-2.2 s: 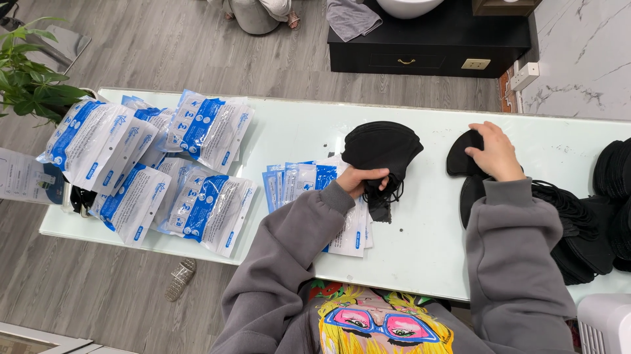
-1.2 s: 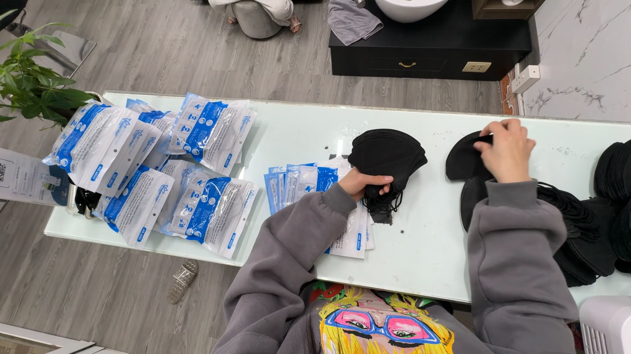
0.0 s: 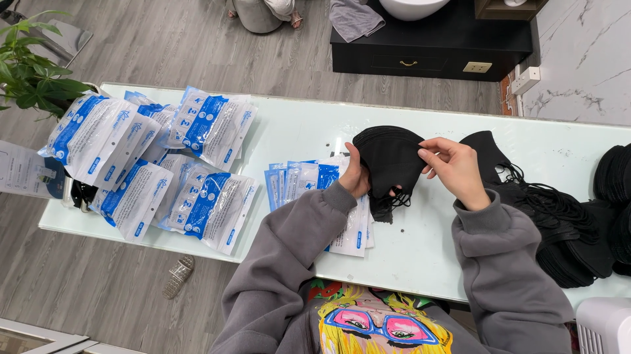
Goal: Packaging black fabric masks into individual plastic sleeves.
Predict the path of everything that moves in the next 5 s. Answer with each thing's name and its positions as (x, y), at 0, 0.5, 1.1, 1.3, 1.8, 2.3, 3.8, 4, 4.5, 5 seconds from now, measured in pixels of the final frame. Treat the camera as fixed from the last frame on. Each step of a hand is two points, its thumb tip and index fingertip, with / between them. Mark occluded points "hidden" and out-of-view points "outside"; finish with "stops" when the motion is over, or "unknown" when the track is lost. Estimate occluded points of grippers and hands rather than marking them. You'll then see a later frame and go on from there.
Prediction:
black fabric mask: (481, 152) (481, 152) (481, 152) (468, 153) (477, 154) hidden hidden hidden hidden hidden
black fabric mask: hidden hidden hidden hidden hidden hidden (462, 159) (462, 159) (466, 157) (473, 145)
left hand: (348, 141)/(394, 145) (393, 179)/(394, 158) (395, 184)/(398, 161) (395, 183)/(398, 161) (395, 179)/(397, 161) (391, 167)/(394, 159) (393, 180)/(395, 161) (393, 182)/(395, 161) (394, 180)/(396, 169) (393, 172)/(395, 165)
right hand: (421, 152)/(419, 148) (414, 159)/(413, 156) (469, 152)/(468, 131) (468, 152)/(474, 131) (498, 143)/(494, 141) (462, 151)/(465, 142) (466, 152)/(464, 125) (462, 156)/(463, 135) (480, 143)/(478, 138) (497, 135)/(501, 130)

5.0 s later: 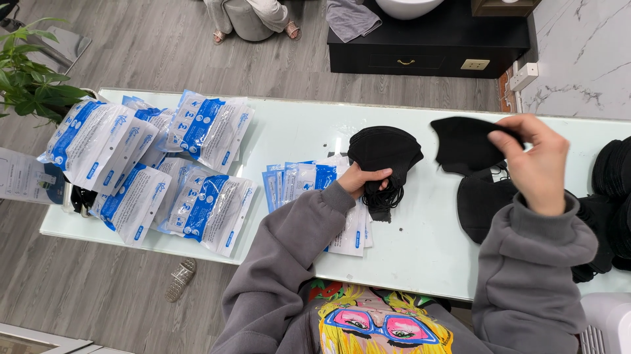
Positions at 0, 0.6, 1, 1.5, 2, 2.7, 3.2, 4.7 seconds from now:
black fabric mask: (471, 144) (393, 162) (388, 161) hidden hidden hidden hidden hidden
black fabric mask: hidden (470, 155) (470, 155) (470, 155) (463, 155) (474, 141) (399, 174) hidden
black fabric mask: hidden hidden hidden hidden hidden (452, 157) (431, 141) (424, 153)
left hand: (392, 172)/(393, 165) (352, 143)/(396, 151) (391, 186)/(393, 161) (393, 184)/(393, 159) (394, 183)/(397, 169) (394, 178)/(396, 166) (364, 147)/(378, 146) (393, 183)/(394, 166)
right hand: (495, 133)/(499, 128) (411, 155)/(414, 150) (400, 166)/(401, 148) (448, 154)/(448, 129) (466, 157)/(473, 131) (495, 129)/(498, 124) (420, 156)/(416, 149) (476, 182)/(478, 163)

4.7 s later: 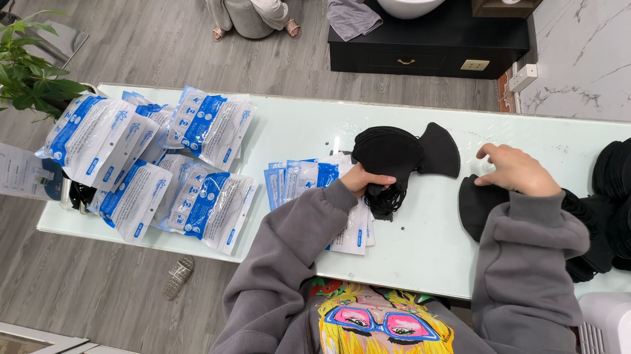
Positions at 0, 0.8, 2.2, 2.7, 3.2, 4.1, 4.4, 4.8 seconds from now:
stack of black fabric masks: (386, 157) (386, 156) (382, 149) (386, 150) (390, 152) (397, 155) (399, 152) (403, 154)
black fabric mask: (479, 204) (468, 175) (462, 137) (388, 152) hidden hidden hidden hidden
left hand: (395, 181)/(396, 164) (394, 179)/(394, 169) (392, 169)/(393, 161) (394, 165)/(385, 142) (398, 179)/(384, 154) (395, 167)/(385, 137) (396, 166)/(383, 129) (390, 165)/(392, 137)
right hand: (478, 181)/(480, 162) (473, 150)/(470, 147) (499, 128)/(503, 123) (415, 147)/(417, 143) (399, 155)/(402, 141) (409, 164)/(413, 144) (406, 166)/(413, 135) (410, 161)/(413, 135)

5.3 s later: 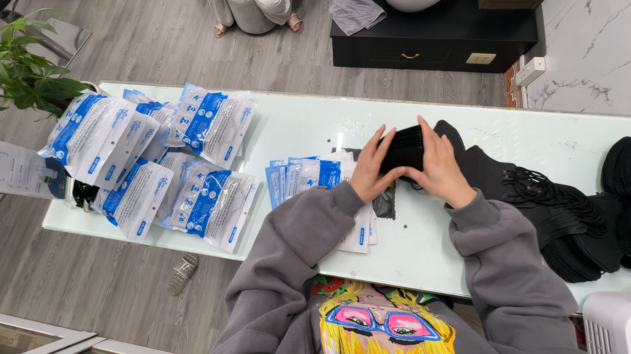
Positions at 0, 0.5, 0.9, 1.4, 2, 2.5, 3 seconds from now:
left hand: (406, 168)/(393, 129) (396, 161)/(384, 128) (402, 164)/(397, 132) (400, 163)/(386, 127) (400, 163)/(389, 130) (393, 158)/(387, 146) (386, 149)/(386, 135)
right hand: (399, 170)/(418, 117) (404, 160)/(410, 133) (404, 162)/(409, 135) (400, 168)/(413, 125) (402, 170)/(412, 130) (400, 162)/(412, 142) (400, 155)/(398, 141)

